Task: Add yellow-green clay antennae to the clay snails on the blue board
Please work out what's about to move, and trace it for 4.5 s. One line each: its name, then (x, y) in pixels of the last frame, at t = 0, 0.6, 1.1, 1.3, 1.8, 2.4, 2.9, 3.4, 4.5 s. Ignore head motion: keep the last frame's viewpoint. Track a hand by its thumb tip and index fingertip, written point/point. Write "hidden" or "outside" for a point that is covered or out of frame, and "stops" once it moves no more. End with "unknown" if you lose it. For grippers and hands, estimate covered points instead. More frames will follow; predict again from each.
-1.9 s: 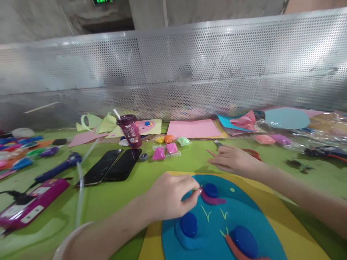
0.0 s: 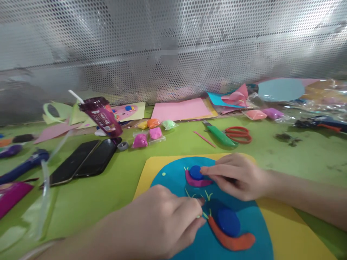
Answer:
small yellow-green clay piece: (200, 215) (199, 215) (196, 212) (198, 212) (202, 210) (201, 207) (200, 205) (200, 204) (189, 197)
left hand: (199, 219)/(198, 216) (203, 217)/(200, 215) (200, 215)/(201, 211) (202, 215)/(202, 211) (205, 214)/(202, 212) (201, 205)/(204, 202) (202, 207)/(203, 205) (201, 207)/(202, 206) (192, 201)/(197, 200)
right hand: (215, 176)/(200, 174) (213, 178)/(202, 178) (213, 179)/(202, 178) (214, 179)/(202, 178) (213, 179)/(200, 178) (213, 179)/(200, 177) (212, 178)/(201, 178) (212, 178)/(201, 178) (230, 189)/(221, 197)

